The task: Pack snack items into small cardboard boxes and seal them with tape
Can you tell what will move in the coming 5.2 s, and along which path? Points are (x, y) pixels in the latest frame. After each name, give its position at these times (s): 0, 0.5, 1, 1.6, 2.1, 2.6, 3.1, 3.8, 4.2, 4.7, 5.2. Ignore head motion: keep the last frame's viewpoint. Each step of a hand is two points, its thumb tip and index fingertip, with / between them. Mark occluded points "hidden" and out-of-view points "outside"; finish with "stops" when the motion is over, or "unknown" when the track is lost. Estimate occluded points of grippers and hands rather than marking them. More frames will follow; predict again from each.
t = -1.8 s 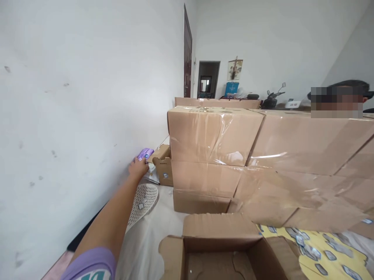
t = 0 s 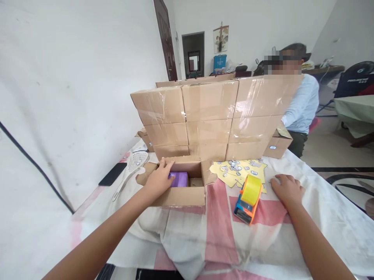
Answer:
purple soft packet: (178, 180) (180, 177) (179, 177) (183, 181) (179, 187) (180, 188) hidden hidden hidden (177, 191) hidden
small cardboard box: (180, 184) (180, 184) (180, 184) (180, 184) (181, 192) (183, 191) (186, 190) (185, 191) (183, 195) (178, 203) (171, 215)
left hand: (171, 176)/(172, 163) (189, 184)/(175, 173) (186, 185)/(174, 173) (189, 183)/(178, 175) (170, 169)/(169, 169) (157, 198)/(159, 185) (158, 190)/(157, 191) (158, 188)/(158, 180) (156, 195)/(158, 178) (156, 195)/(156, 178) unknown
right hand: (273, 178)/(275, 177) (273, 178)/(275, 178) (274, 178)/(275, 178) (276, 178)/(276, 179) (283, 184)/(279, 181) (208, 196)/(200, 191) unknown

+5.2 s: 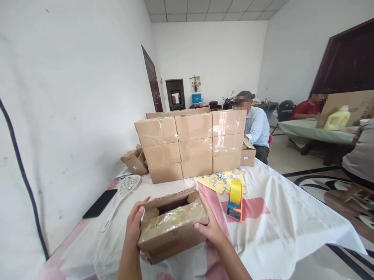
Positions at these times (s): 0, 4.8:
small cardboard box: (172, 226) (175, 210)
right hand: (194, 224)/(200, 194) (236, 191)/(235, 192)

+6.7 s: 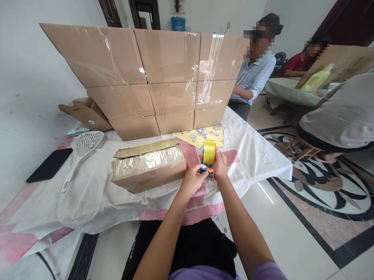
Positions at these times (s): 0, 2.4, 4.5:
orange and blue tape dispenser with yellow roll: (208, 159) hidden (217, 149)
left hand: (207, 172)/(208, 168) (201, 188)/(201, 192) (166, 189)/(164, 183)

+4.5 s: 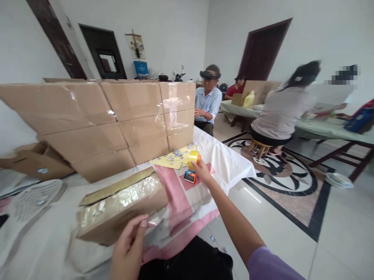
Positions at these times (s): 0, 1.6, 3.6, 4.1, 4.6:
left hand: (149, 221)/(146, 216) (150, 198)/(143, 185) (155, 199)/(146, 188) stops
right hand: (192, 159)/(193, 160) (143, 178)/(147, 180) (188, 154)/(187, 153) unknown

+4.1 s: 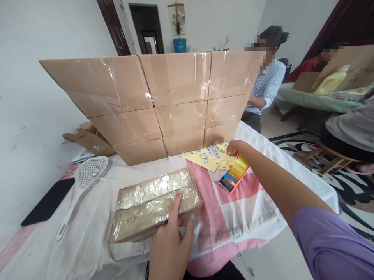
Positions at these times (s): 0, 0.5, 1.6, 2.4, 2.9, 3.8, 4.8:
small cardboard box: (155, 206) (156, 206) (157, 205) (156, 204) (143, 197) (152, 193) (146, 193)
small blue and white sticker: hidden hidden (213, 149) (206, 148) (186, 193) (182, 188) (173, 191)
left hand: (189, 215)/(178, 195) (188, 216)/(178, 195) (188, 216)/(176, 196) (186, 214)/(177, 194) (168, 209)/(158, 195) (168, 209)/(159, 196) unknown

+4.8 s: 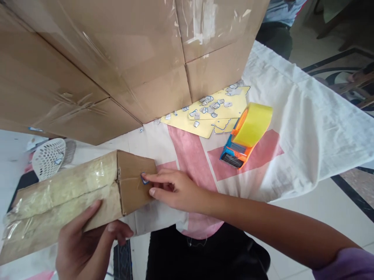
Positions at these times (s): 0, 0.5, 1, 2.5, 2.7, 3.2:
small cardboard box: (82, 204) (78, 205) (75, 203) (66, 206) stops
right hand: (149, 192)/(140, 176) (155, 187)/(145, 188) (156, 191)/(141, 185) (157, 200)/(142, 182) (155, 202)/(144, 181) (158, 200)/(143, 183)

